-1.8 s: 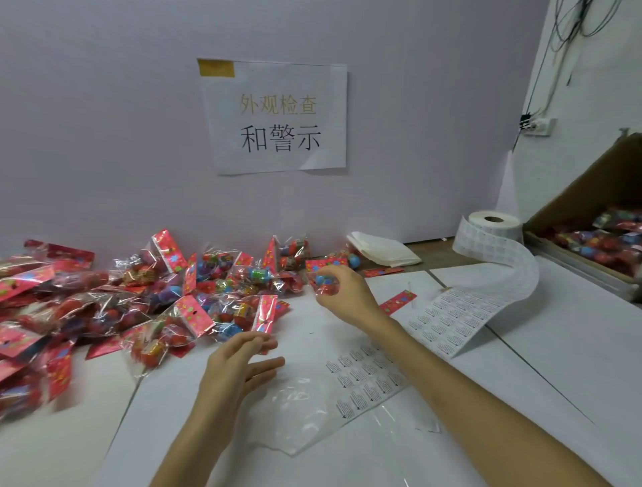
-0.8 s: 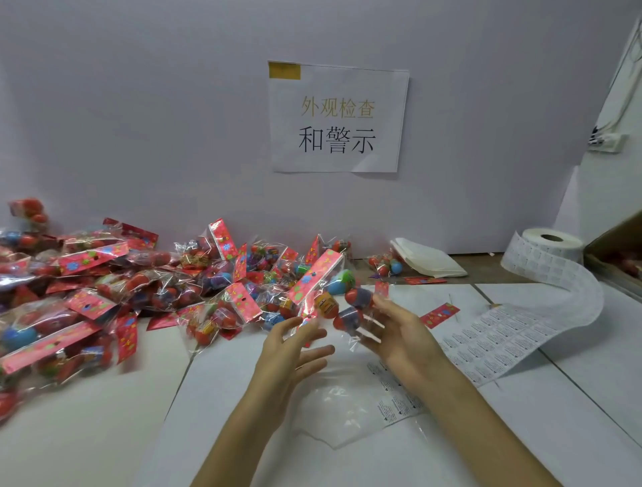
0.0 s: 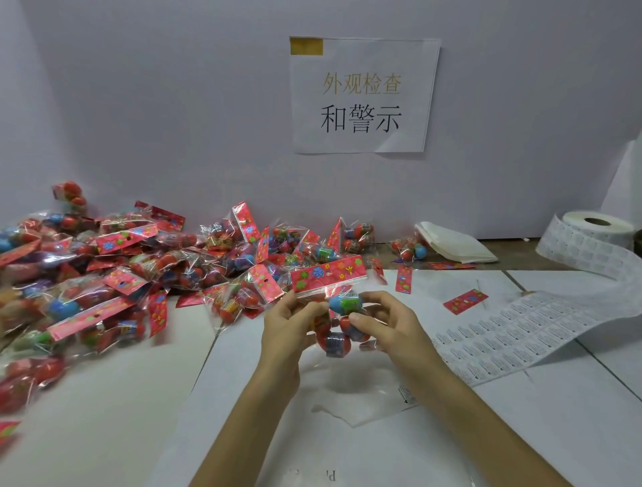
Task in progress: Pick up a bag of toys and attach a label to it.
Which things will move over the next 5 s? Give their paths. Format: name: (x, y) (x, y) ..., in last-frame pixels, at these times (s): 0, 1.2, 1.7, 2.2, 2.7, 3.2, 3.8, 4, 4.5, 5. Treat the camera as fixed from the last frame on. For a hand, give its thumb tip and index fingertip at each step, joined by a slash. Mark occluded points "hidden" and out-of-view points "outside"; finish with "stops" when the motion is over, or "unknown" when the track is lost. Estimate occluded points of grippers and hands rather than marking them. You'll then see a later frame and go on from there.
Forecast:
clear bag of toy eggs with red header: (338, 311) (362, 306) (364, 307) (366, 312) (357, 309) (374, 304) (325, 302) (336, 318) (315, 334) (315, 334)
strip of white labels trailing from a roll: (476, 344) (476, 344) (476, 344) (476, 344) (476, 344) (476, 344) (476, 344) (476, 344) (502, 341) (492, 337)
left hand: (325, 301)/(324, 297) (359, 323)/(350, 303) (348, 305)/(333, 291) (355, 304)/(354, 302) (341, 299)/(342, 295) (390, 345)/(363, 286) (334, 311)/(303, 277) (342, 317)/(312, 282) (381, 360)/(386, 353) (386, 349)/(388, 325)
right hand: (349, 310)/(353, 295) (376, 282)/(377, 276) (376, 296)/(385, 283) (370, 299)/(384, 280) (361, 298)/(369, 287) (363, 297)/(377, 282) (399, 360)/(387, 333) (395, 363)/(386, 336) (397, 367)/(392, 342) (395, 330)/(385, 322)

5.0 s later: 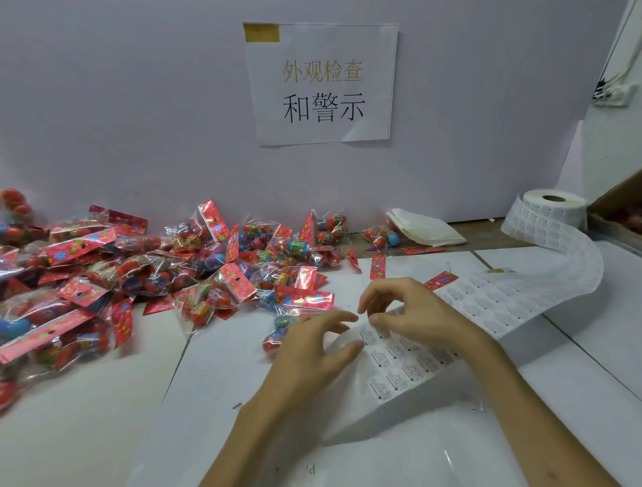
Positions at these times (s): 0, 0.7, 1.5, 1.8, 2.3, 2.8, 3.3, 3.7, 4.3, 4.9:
clear bag of toy eggs with red header: (290, 317) (290, 317) (290, 317) (290, 317) (290, 317) (290, 317) (290, 317) (290, 317) (290, 317) (313, 331)
strip of white labels trailing from a roll: (456, 316) (447, 313) (439, 301) (441, 300) (428, 355) (445, 332) stops
small white warning label: hidden hidden (347, 325) (353, 322) (370, 285) (344, 296) (344, 300) (333, 297) (338, 303) (348, 270)
left hand: (361, 338)/(361, 314) (342, 319)/(337, 292) (347, 328)/(342, 293) (350, 330)/(347, 294) (381, 364)/(388, 343) (355, 322)/(360, 299) (350, 314)/(357, 294) (330, 301)/(345, 294) (298, 294)/(304, 275) (309, 318)/(293, 313)
right hand: (369, 318)/(358, 311) (343, 334)/(346, 316) (346, 325)/(353, 326) (354, 316)/(356, 321) (377, 278)/(378, 283) (345, 299)/(349, 290) (341, 310)/(342, 287) (338, 309)/(338, 286) (342, 301)/(347, 303) (336, 318)/(346, 274)

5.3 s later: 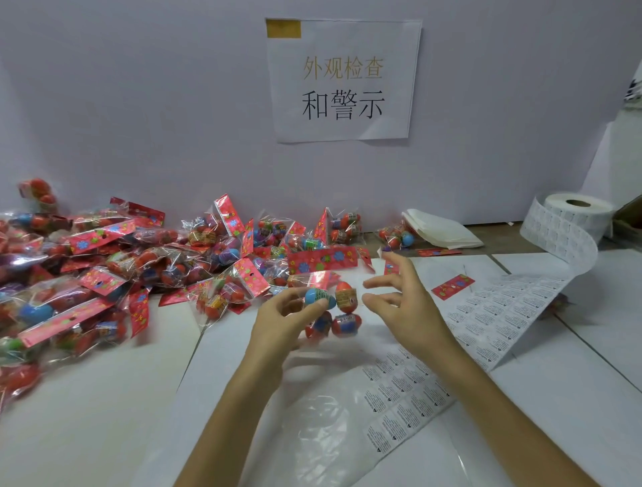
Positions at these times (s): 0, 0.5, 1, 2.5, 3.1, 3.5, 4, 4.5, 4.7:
clear bag of toy eggs with red header: (328, 298) (315, 286) (299, 280) (307, 276) (317, 281) (319, 279) stops
small white warning label: (381, 253) (363, 260) (336, 283) (343, 294) (345, 303) (344, 304) (345, 302) (347, 300) (342, 298)
left hand: (327, 297)/(319, 290) (336, 297)/(334, 292) (319, 286)/(320, 284) (329, 289)/(329, 286) (341, 297)/(325, 281) (339, 298)/(322, 279) (340, 300)/(328, 282) (350, 301)/(316, 273) (339, 303)/(313, 276)
right hand: (361, 293)/(377, 254) (356, 289)/(363, 260) (356, 297)/(339, 286) (344, 292)/(347, 276) (349, 294)/(346, 299) (347, 292)/(343, 297) (351, 291)/(347, 301) (345, 293)/(348, 296) (348, 297)/(346, 295)

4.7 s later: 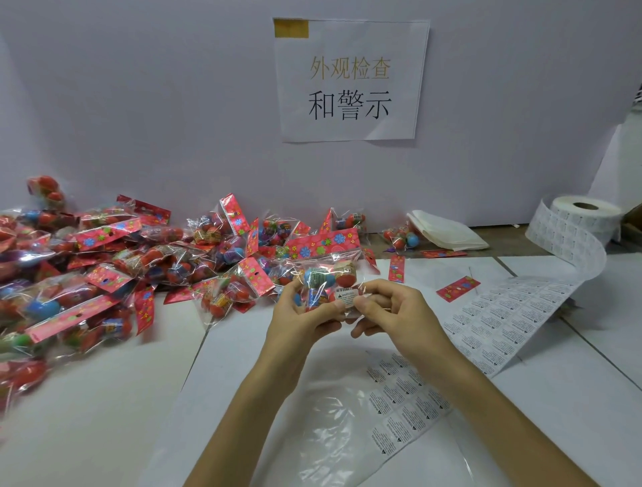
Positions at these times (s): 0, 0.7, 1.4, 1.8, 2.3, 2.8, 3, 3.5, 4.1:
clear bag of toy eggs with red header: (326, 275) (331, 276) (328, 278) (328, 274) (332, 278) (350, 293) (354, 296) (345, 315) (352, 305)
small white warning label: (347, 298) (348, 303) (348, 302) (349, 298) (344, 306) (362, 330) (369, 335) (361, 352) (358, 341)
left hand: (345, 303)/(318, 276) (346, 299)/(334, 280) (337, 289)/(332, 283) (345, 290)/(329, 276) (342, 302)/(324, 277) (360, 327)/(344, 291) (369, 333)/(349, 293) (340, 295)/(343, 299) (343, 291)/(342, 293)
right hand: (354, 297)/(351, 296) (352, 296)/(352, 300) (348, 298)/(348, 299) (353, 298)/(351, 296) (347, 299)/(349, 304) (363, 281)/(362, 280) (366, 283)/(367, 288) (353, 298)/(358, 303) (371, 283)/(367, 289)

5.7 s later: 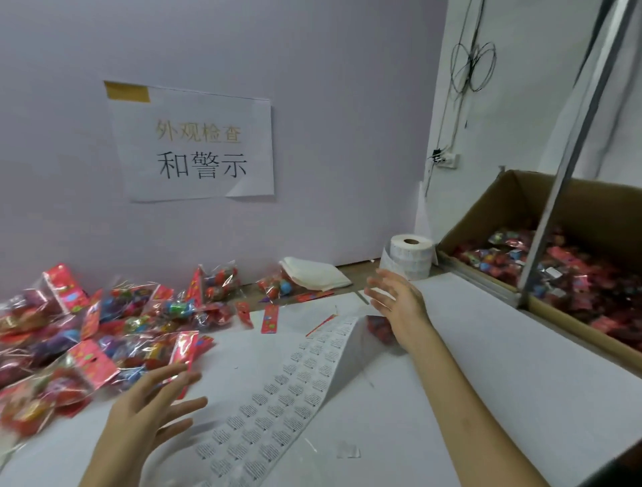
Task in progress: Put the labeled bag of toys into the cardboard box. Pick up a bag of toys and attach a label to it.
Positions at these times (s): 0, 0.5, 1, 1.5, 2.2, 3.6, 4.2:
clear bag of toy eggs with red header: hidden (211, 315) (217, 312) (213, 348) (183, 367) (203, 396) (199, 397)
left hand: (190, 375)/(191, 362) (189, 371)/(191, 369) (182, 376)/(187, 372) (156, 361)/(207, 380) (195, 373)/(209, 376) (211, 386)/(202, 376) (196, 378)/(190, 383)
right hand: (379, 283)/(372, 275) (227, 320)/(226, 297) (232, 315)/(231, 306) (239, 335)/(230, 331) (229, 351)/(228, 309) (212, 358)/(218, 362) (215, 374)/(220, 379)

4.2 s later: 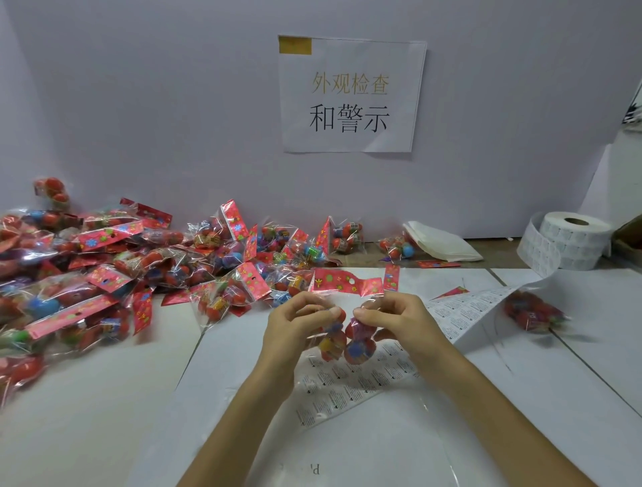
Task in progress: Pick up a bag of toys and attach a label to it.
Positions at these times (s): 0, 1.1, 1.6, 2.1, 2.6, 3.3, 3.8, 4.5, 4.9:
clear bag of toy eggs with red header: (346, 323) (363, 297) (361, 292) stops
strip of white labels trailing from a roll: (396, 356) (382, 352) (423, 336) (447, 342) (408, 308) (404, 299) (419, 313) (434, 337) (434, 337)
left hand: (339, 309)/(334, 311) (336, 369)/(323, 331) (347, 347)/(342, 314) (345, 351)/(349, 318) (333, 337)/(334, 302) (342, 338)/(346, 301) (330, 340)/(344, 305) (318, 321)/(336, 313) (341, 319)/(341, 322)
right hand: (353, 310)/(355, 315) (362, 312)/(353, 295) (354, 326)/(345, 326) (374, 305)/(366, 308) (337, 334)/(347, 329) (344, 322)/(351, 329) (350, 318)/(352, 330) (354, 312)/(349, 303) (343, 330)/(331, 306)

